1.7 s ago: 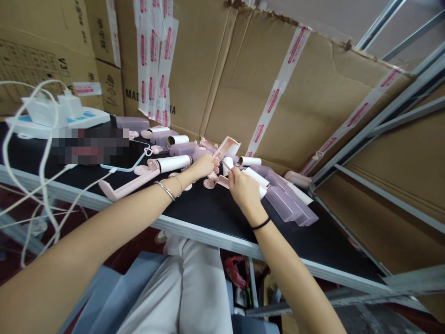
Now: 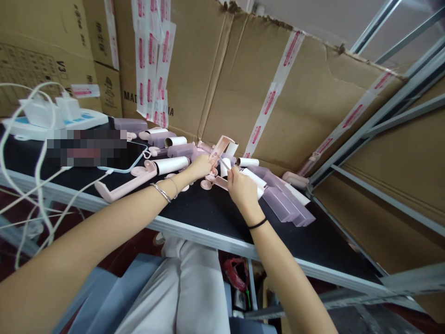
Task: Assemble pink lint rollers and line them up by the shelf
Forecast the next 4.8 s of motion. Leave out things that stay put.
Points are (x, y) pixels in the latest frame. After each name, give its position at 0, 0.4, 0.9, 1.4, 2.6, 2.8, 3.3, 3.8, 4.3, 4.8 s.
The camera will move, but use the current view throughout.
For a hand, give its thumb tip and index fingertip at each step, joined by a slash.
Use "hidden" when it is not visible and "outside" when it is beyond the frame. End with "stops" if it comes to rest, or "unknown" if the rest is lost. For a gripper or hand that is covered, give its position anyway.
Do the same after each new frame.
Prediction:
pink lint roller frame: (219, 149) (220, 150) (221, 152) (221, 151) (223, 153) (222, 153) (221, 155) (222, 154) (222, 152) (230, 167)
thin metal pry tool: (225, 165) (226, 165) (226, 164) (226, 164) (227, 165) (227, 164) (226, 167) (227, 167) (229, 166) (257, 157)
left hand: (219, 155)/(216, 170) (221, 156)/(215, 169) (220, 161)/(215, 171) (219, 161)/(215, 171) (222, 160)/(216, 174) (222, 162)/(215, 176) (220, 162)/(214, 175) (223, 164)/(215, 172) (225, 158)/(216, 171) (222, 176)/(217, 177)
right hand: (229, 173)/(232, 176) (231, 173)/(232, 175) (230, 172)/(232, 174) (231, 173)/(233, 173) (231, 172)/(234, 175) (233, 172)/(235, 176) (233, 174)/(234, 177) (232, 175)/(234, 177) (233, 172)/(236, 175) (241, 166)/(248, 162)

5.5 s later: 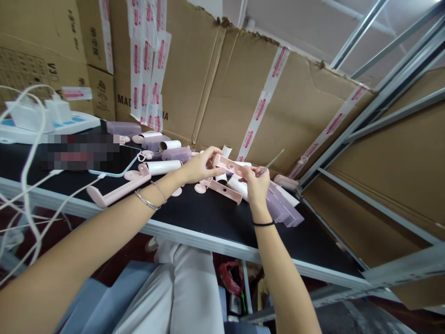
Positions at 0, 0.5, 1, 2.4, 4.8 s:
pink lint roller frame: (232, 167) (216, 157) (217, 167) (213, 159) (212, 159)
thin metal pry tool: (274, 160) (221, 171) (222, 174) (219, 175) (215, 177)
left hand: (224, 170)/(222, 159) (201, 157)/(203, 155) (215, 162)/(212, 166) (212, 167)/(213, 176) (211, 168)/(211, 176)
right hand: (245, 166)/(256, 172) (225, 176)/(226, 179) (225, 180)/(229, 179) (225, 180)/(225, 187) (218, 179)/(214, 187)

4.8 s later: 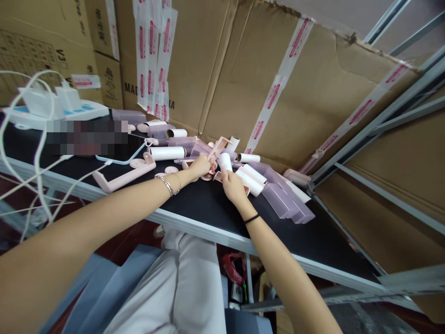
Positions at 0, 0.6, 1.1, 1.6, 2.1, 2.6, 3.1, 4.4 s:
pink lint roller frame: (217, 149) (217, 149) (217, 151) (219, 151) (218, 151) (223, 152) (244, 145) (219, 148)
thin metal pry tool: (220, 168) hidden hidden (219, 170) (218, 168) (241, 161) (272, 151) (226, 164)
left hand: (216, 159)/(215, 167) (216, 160)/(214, 166) (215, 164)/(214, 167) (214, 164)/(215, 164) (213, 165)/(214, 165) (216, 162)/(215, 162) (231, 153)/(230, 149) (217, 164)/(215, 164)
right hand: (223, 170)/(219, 178) (222, 171)/(220, 177) (221, 171)/(219, 177) (220, 171)/(219, 178) (219, 172)/(220, 178) (239, 163)/(240, 163) (242, 161)/(247, 162) (231, 171)/(231, 177)

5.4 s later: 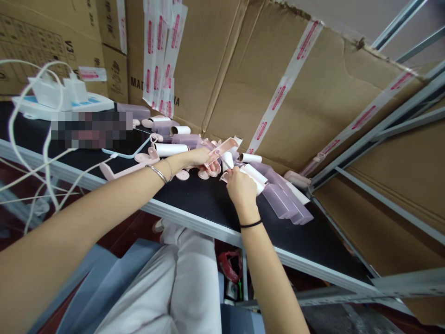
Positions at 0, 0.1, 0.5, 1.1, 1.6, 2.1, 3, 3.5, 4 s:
left hand: (223, 161)/(216, 166) (223, 161)/(216, 166) (219, 164)/(213, 165) (217, 160)/(213, 164) (214, 167)/(211, 167) (214, 166)/(211, 166) (214, 165)/(214, 166) (213, 165)/(213, 166) (220, 171)/(219, 171)

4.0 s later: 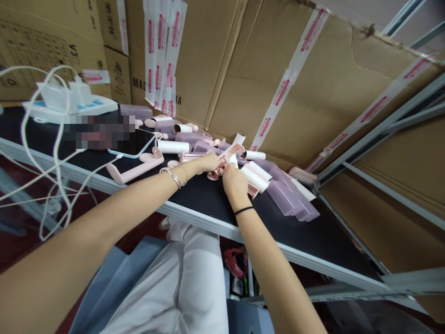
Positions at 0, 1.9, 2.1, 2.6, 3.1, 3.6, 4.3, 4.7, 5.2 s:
pink lint roller frame: (230, 153) (191, 158) (191, 158) hidden hidden hidden hidden hidden hidden
thin metal pry tool: (225, 162) hidden (331, 140) hidden hidden hidden hidden (273, 141) hidden
pink lint roller frame with heart handle: (304, 175) hidden (311, 148) (236, 139) (258, 147) (244, 155) (248, 137) stops
translucent purple roller cover: hidden hidden (304, 148) (228, 147) (224, 127) (218, 134) (210, 144) stops
white lint roll: hidden hidden hidden hidden (245, 145) (233, 162) (253, 145) stops
left hand: (223, 168)/(223, 168) (233, 162)/(231, 166) (234, 157)/(232, 164) (232, 141)/(229, 134) (225, 146)/(218, 119) (233, 139)/(231, 130) (239, 159)/(235, 142) (237, 164)/(239, 151) (233, 161)/(237, 148)

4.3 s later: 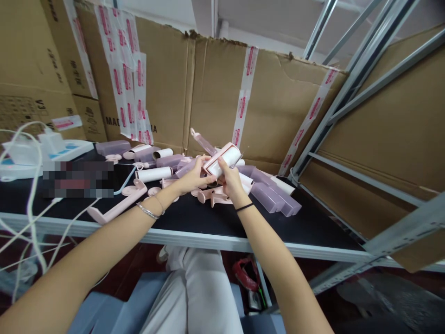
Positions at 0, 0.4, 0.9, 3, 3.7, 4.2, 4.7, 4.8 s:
pink lint roller frame with heart handle: (218, 156) (216, 157) (219, 155) (210, 151) (205, 150) (193, 143) (209, 151) (210, 153)
white lint roll: (226, 161) (224, 161) (226, 162) (224, 161) (210, 166) (204, 162) (208, 174) (208, 176)
left hand: (216, 176)/(211, 160) (216, 180)/(216, 168) (214, 178)/(215, 165) (212, 178)/(202, 166) (214, 181)/(202, 165) (203, 175)/(197, 162) (205, 185)/(205, 171) (205, 186)/(206, 172)
right hand: (218, 158)/(220, 166) (217, 159)/(217, 162) (219, 157)/(221, 160) (224, 157)/(224, 156) (205, 171)/(207, 158) (222, 161)/(221, 160) (220, 178)/(213, 165) (219, 179)/(213, 168)

